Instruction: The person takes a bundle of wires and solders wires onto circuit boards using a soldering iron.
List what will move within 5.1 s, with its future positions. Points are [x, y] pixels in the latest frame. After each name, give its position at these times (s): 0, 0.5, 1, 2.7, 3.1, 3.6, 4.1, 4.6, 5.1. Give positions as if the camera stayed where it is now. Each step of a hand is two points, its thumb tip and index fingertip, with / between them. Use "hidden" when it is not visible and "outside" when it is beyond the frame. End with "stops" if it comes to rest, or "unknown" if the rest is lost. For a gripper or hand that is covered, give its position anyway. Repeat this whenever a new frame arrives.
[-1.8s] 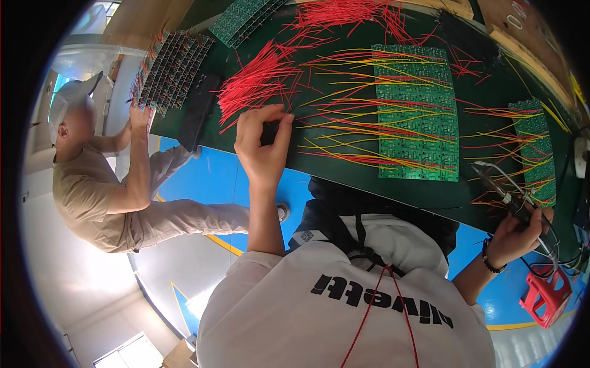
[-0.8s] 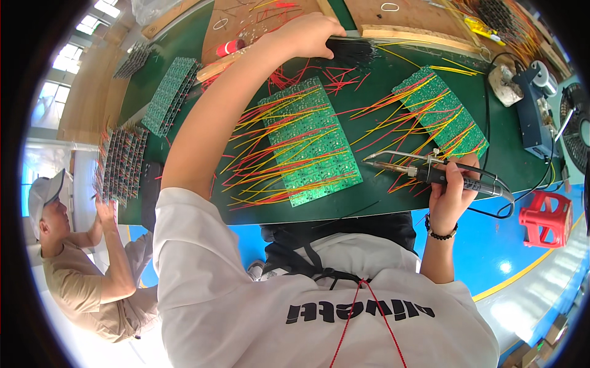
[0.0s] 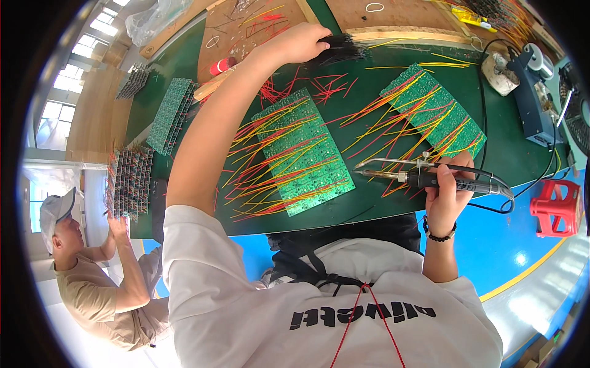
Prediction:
bundle of black wires: [334, 44] [300, 2] [282, 21] [219, 91] [227, 82] [228, 79] [216, 85] [234, 112] [284, 159]
soldering iron with solder feed tube: [424, 178] [423, 178] [424, 177] [429, 176] [430, 174] [446, 168] [444, 160] [454, 146] [467, 95]
left hand: [329, 44]/[330, 37] outside outside [240, 74]/[236, 94] [244, 70]/[242, 86] [248, 69]/[243, 90] [231, 82]/[231, 88] [243, 116]/[232, 109] [285, 164]/[284, 149]
right hand: [439, 163]/[451, 171] [439, 163]/[449, 172] [441, 162]/[450, 170] [452, 162]/[454, 167] [451, 159]/[453, 164] [465, 154]/[464, 151] [464, 149]/[464, 142] [470, 146]/[468, 137] [490, 106]/[479, 100]

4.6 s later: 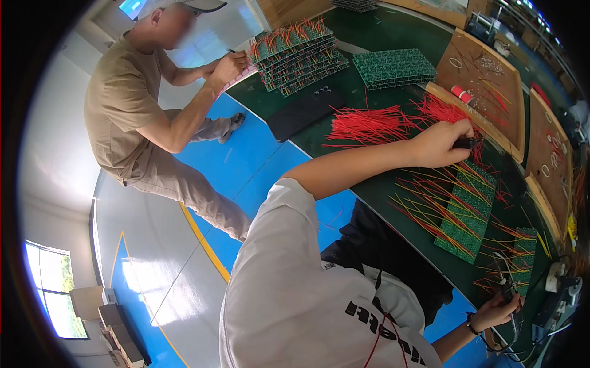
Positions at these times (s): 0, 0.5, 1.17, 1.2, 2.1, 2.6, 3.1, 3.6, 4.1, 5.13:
bundle of black wires: [464, 144] [455, 204] [456, 222] [463, 212] [443, 186] [442, 201] [447, 201] [452, 195] [456, 164] [451, 176]
soldering iron with solder feed tube: [506, 289] [540, 271] [560, 257] [561, 251] [521, 209] [517, 207] [517, 205] [520, 204] stops
large green circuit board with red and yellow wires: [466, 212] [466, 212] [466, 212] [466, 212] [469, 228] stops
left hand: [467, 154]/[466, 141] [454, 207]/[465, 201] [449, 220]/[470, 213] [455, 210]/[473, 202] [454, 188]/[460, 185] [449, 190]/[457, 187] [451, 188]/[460, 183] [454, 182]/[466, 178] [458, 168]/[466, 160] [457, 173]/[465, 171]
right hand: [513, 297]/[515, 291] [543, 287]/[541, 279] [571, 275]/[567, 251] [572, 268]/[567, 245] [534, 214]/[529, 209] [530, 211]/[526, 208] [529, 210]/[526, 207] [532, 209]/[528, 206] [535, 212]/[532, 209] [534, 214]/[531, 209]

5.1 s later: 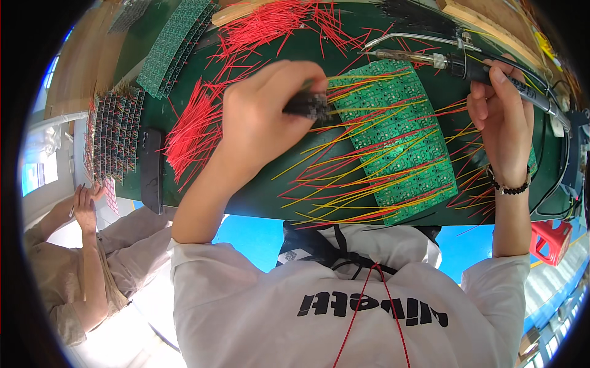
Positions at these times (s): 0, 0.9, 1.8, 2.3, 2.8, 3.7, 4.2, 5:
bundle of black wires: [306, 105] [296, 133] [319, 144] [321, 143] [324, 143] [323, 141] stops
soldering iron with solder feed tube: [466, 68] [466, 72] [455, 111] [451, 107] [447, 109] [456, 108] [443, 104] [447, 102]
large green circuit board with red and yellow wires: [396, 140] [396, 140] [391, 134] [390, 134] [391, 135] [390, 132] stops
left hand: [315, 91]/[320, 82] [311, 125]/[303, 101] [321, 112]/[319, 107] [321, 113]/[316, 109] [320, 113]/[317, 110] [318, 109]/[314, 107] stops
right hand: [496, 72]/[484, 62] [496, 75]/[481, 65] [484, 112]/[475, 96] [481, 107]/[471, 89] [474, 110]/[468, 94] [486, 110]/[479, 90] [466, 107]/[469, 90] [474, 103]/[470, 84]

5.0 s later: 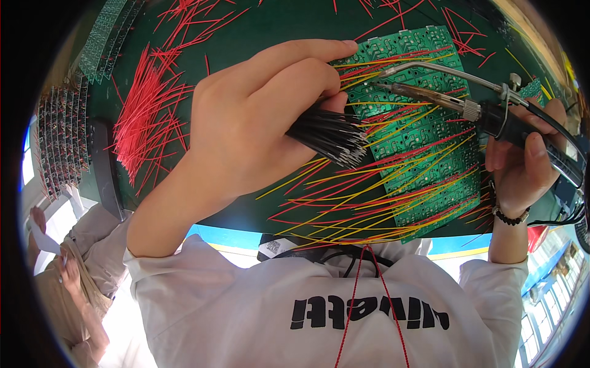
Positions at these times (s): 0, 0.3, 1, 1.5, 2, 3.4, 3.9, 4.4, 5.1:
bundle of black wires: [327, 134] [324, 132] [320, 125] [317, 122] [319, 133] [199, 22] [196, 31] [238, 31] [265, 71]
soldering iron with solder feed tube: [500, 121] [494, 113] [496, 105] [492, 106] [502, 120] [496, 121] [502, 109] [497, 98] [508, 97]
large green circuit board with red and yellow wires: [418, 131] [417, 126] [416, 119] [415, 120] [416, 131] [420, 144] [420, 144] [420, 144] [422, 149]
left hand: [319, 86]/[319, 85] [318, 84]/[318, 82] [314, 79]/[316, 75] [318, 82]/[315, 78] [318, 92]/[316, 89] [243, 0]/[246, 1] [239, 13]/[240, 4] [289, 17]/[284, 6] [342, 66]/[355, 50]
right hand: [532, 139]/[531, 111] [525, 128]/[527, 105] [528, 120]/[529, 98] [532, 123]/[521, 92] [537, 140]/[530, 115] [516, 121]/[526, 123] [527, 111]/[525, 108] [525, 104]/[521, 99] [530, 101]/[526, 98]

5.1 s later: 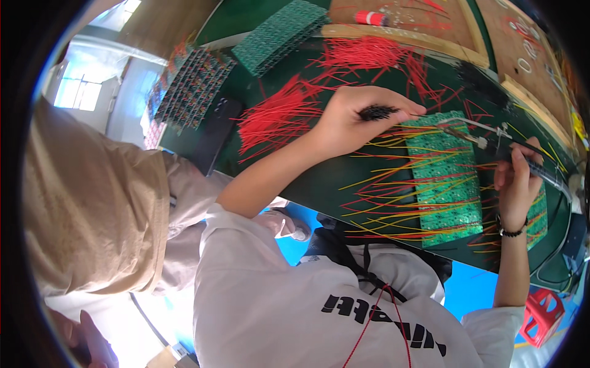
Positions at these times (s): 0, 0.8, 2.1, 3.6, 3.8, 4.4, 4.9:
bundle of black wires: [375, 113] [408, 138] [411, 131] [409, 129] [410, 129] [412, 125] [414, 124]
left hand: [407, 120]/[413, 114] [419, 137]/[419, 130] [419, 132]/[419, 122] [415, 133]/[419, 121] [416, 133]/[420, 121] [417, 131]/[426, 117] [418, 130]/[426, 116]
right hand: [517, 147]/[516, 147] [518, 144]/[517, 144] [511, 141]/[512, 143] stops

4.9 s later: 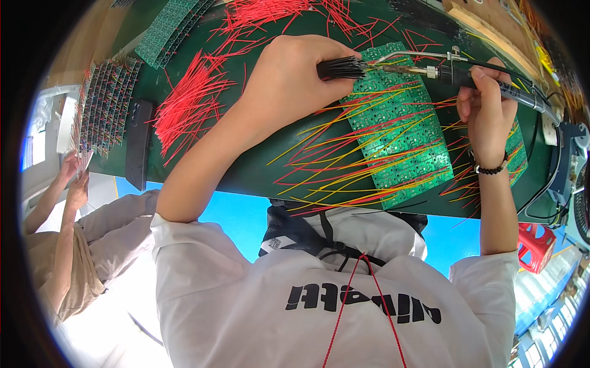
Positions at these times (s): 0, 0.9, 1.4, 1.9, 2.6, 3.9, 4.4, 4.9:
bundle of black wires: [339, 69] [242, 19] outside [343, 71] [350, 72] stops
soldering iron with solder feed tube: [454, 77] [465, 75] [479, 70] [470, 78] [464, 78] stops
left hand: [346, 74]/[354, 57] outside outside/[312, 2] [360, 69]/[362, 60] stops

